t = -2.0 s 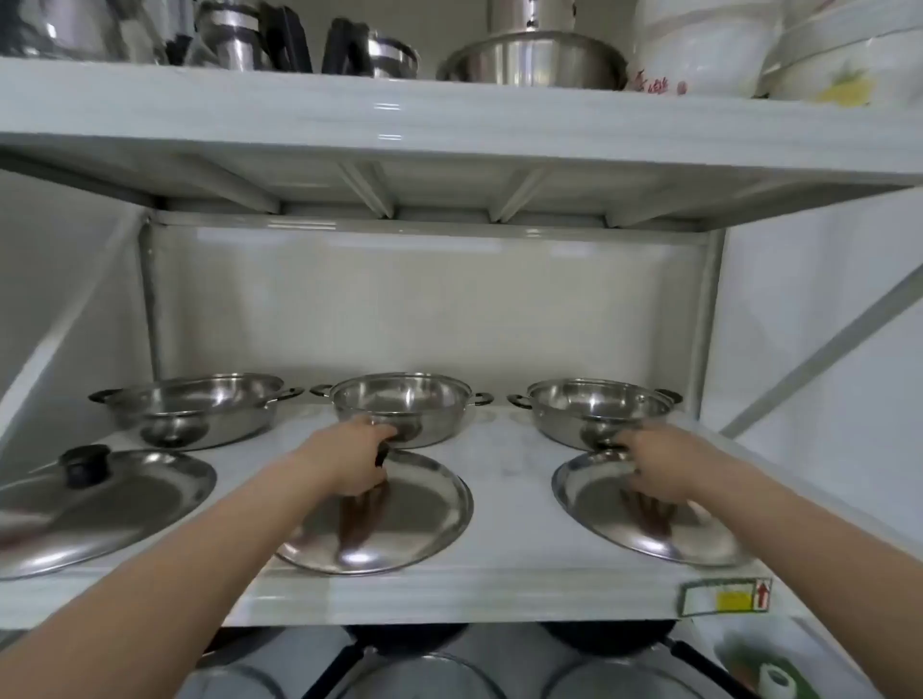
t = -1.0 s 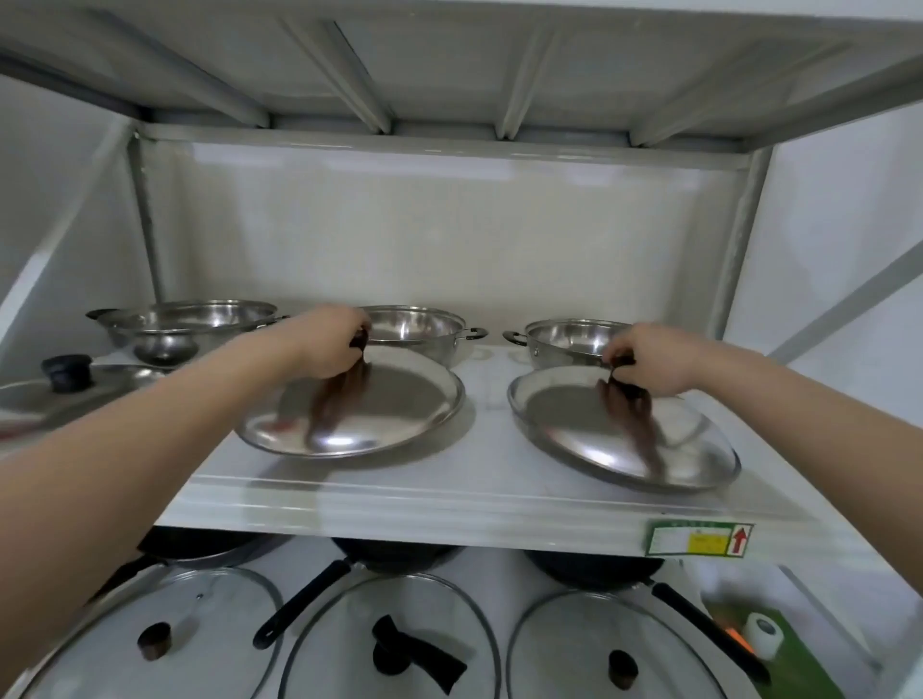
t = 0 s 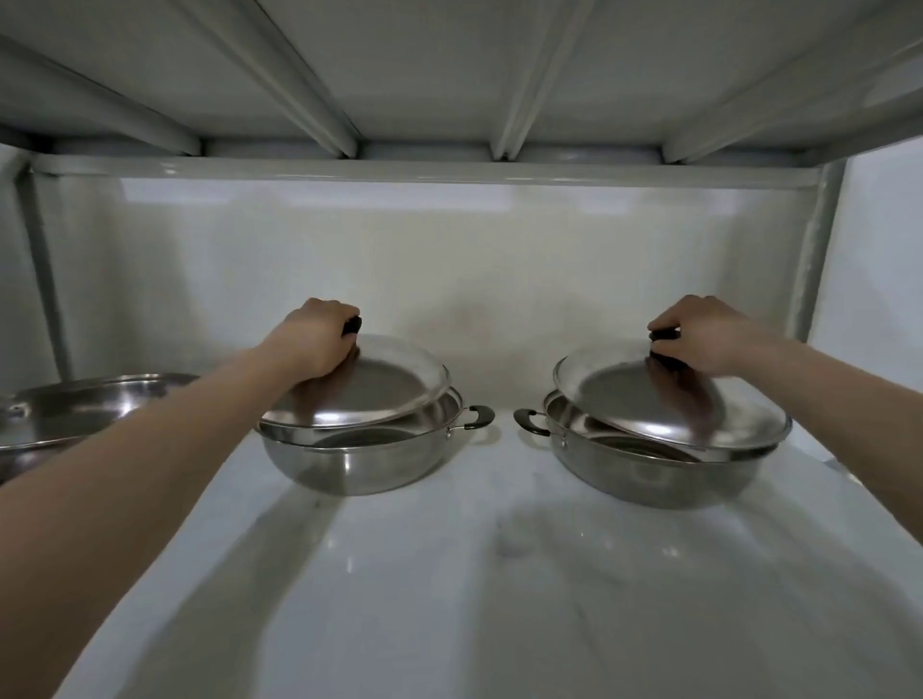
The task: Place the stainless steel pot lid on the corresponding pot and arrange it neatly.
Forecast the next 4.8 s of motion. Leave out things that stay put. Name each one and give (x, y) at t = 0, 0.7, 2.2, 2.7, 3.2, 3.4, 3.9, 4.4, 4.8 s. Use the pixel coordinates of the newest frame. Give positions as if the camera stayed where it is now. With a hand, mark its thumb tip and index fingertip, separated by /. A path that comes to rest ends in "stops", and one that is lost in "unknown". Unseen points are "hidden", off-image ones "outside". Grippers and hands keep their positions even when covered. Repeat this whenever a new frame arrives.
stainless steel lid with black knob: (353, 382) (362, 403) (367, 408) (366, 406) stops
stainless steel lid with black knob: (671, 395) (661, 418) (657, 421) (656, 419) (626, 405) stops
left hand: (345, 328)/(340, 339) (356, 352)/(352, 361) (362, 356)/(355, 363) (365, 357)/(378, 339) (363, 351)/(370, 327) (307, 399)/(325, 366) outside/(9, 513) outside outside
right hand: (658, 339)/(660, 335) (640, 368)/(642, 363) (640, 372)/(638, 368) (635, 373)/(641, 367) (569, 378)/(547, 328) (535, 422)/(499, 356) (400, 525)/(366, 446) (32, 553)/(80, 484) outside

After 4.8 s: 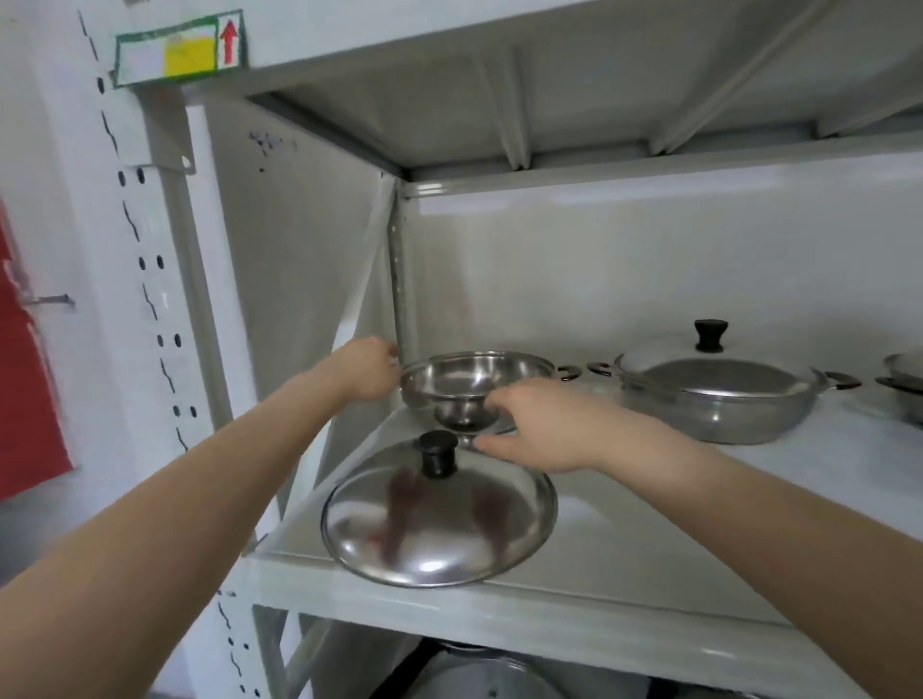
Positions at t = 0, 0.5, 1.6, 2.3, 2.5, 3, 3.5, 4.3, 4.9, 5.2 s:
stainless steel lid with black knob: (438, 509) (435, 519) (479, 338) (471, 371) stops
left hand: (395, 362)/(392, 356) (390, 379)/(398, 392) (394, 382)/(396, 388) (389, 385)/(395, 376) (387, 387)/(394, 381) (386, 390)/(391, 385) (384, 382)/(392, 381) (436, 422)/(449, 380) (407, 675)/(429, 578) outside
right hand: (469, 435)/(486, 408) (408, 445)/(432, 422) (467, 297)/(487, 298) (457, 334)/(475, 334) (457, 337)/(478, 339) (458, 338)/(478, 340) (456, 338)/(477, 337) (542, 415)/(523, 368) (614, 637)/(559, 524) outside

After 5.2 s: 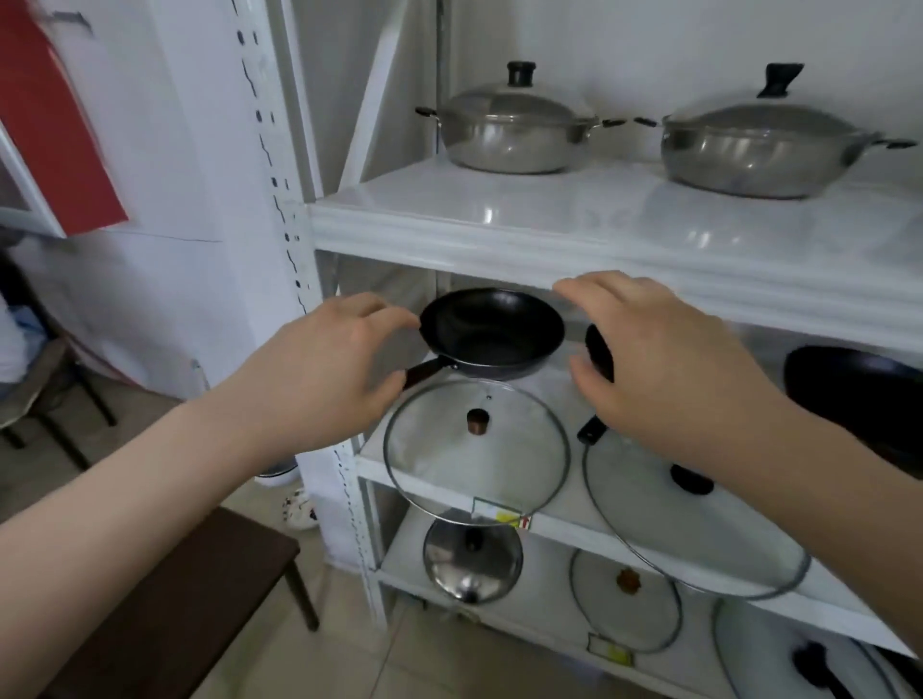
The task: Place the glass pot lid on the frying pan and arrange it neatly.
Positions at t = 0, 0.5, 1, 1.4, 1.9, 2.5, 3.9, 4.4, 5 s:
glass lid with brown knob: (476, 451) (476, 451) (472, 459) (477, 464) (479, 478) (479, 350) (487, 331) stops
left hand: (409, 365)/(425, 310) (409, 410)/(411, 373) (409, 389)/(408, 371) (409, 385)/(415, 363) (404, 396)/(417, 364) (409, 384)/(419, 364) unknown
right hand: (568, 345)/(546, 269) (479, 433)/(485, 400) (463, 420)/(485, 400) (466, 420)/(485, 409) (483, 432)/(504, 426) (499, 315)/(515, 317) (481, 303)/(496, 301) stops

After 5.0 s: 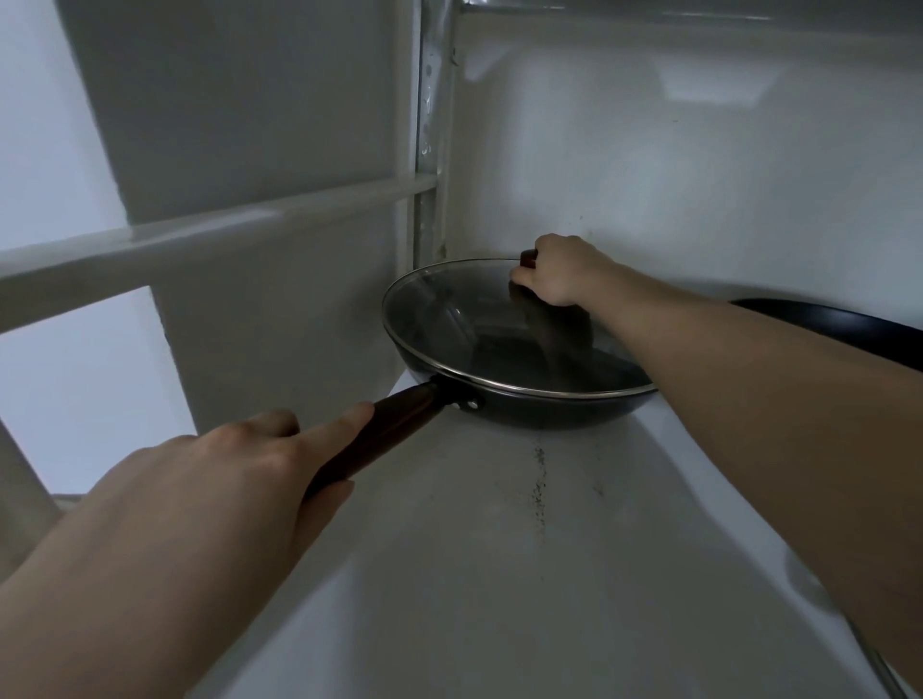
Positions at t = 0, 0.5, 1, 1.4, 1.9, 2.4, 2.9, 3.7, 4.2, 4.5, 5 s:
left hand: (318, 527)/(345, 450) (358, 462)/(368, 396) (658, 516)/(628, 325) unknown
right hand: (514, 267)/(538, 267) (563, 256)/(579, 224) outside unknown

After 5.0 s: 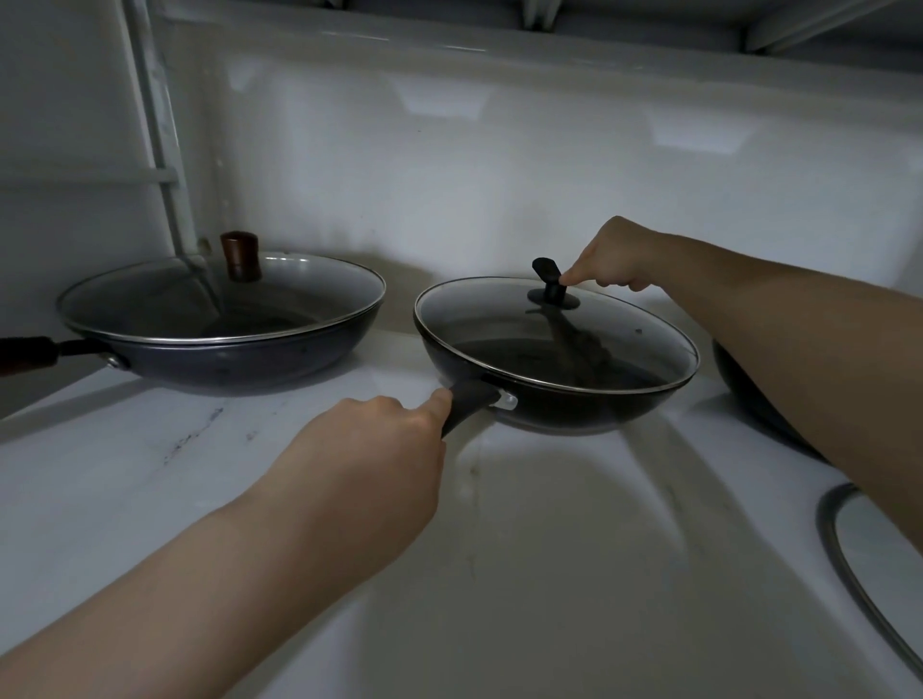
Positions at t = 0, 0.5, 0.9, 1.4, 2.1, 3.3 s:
glass lid with black stand handle: (557, 336) (554, 334) (550, 334) (538, 321) stops
glass lid with brown knob: (886, 576) (886, 576) (886, 576) (886, 576) (886, 576) outside
left hand: (429, 417)/(452, 366) (440, 422)/(450, 374) (452, 424)/(457, 381) (655, 407)/(578, 273) (870, 505)/(760, 385) outside
right hand: (560, 286)/(587, 284) (563, 281)/(583, 286) (615, 265)/(614, 260) (887, 424)/(863, 304) outside outside

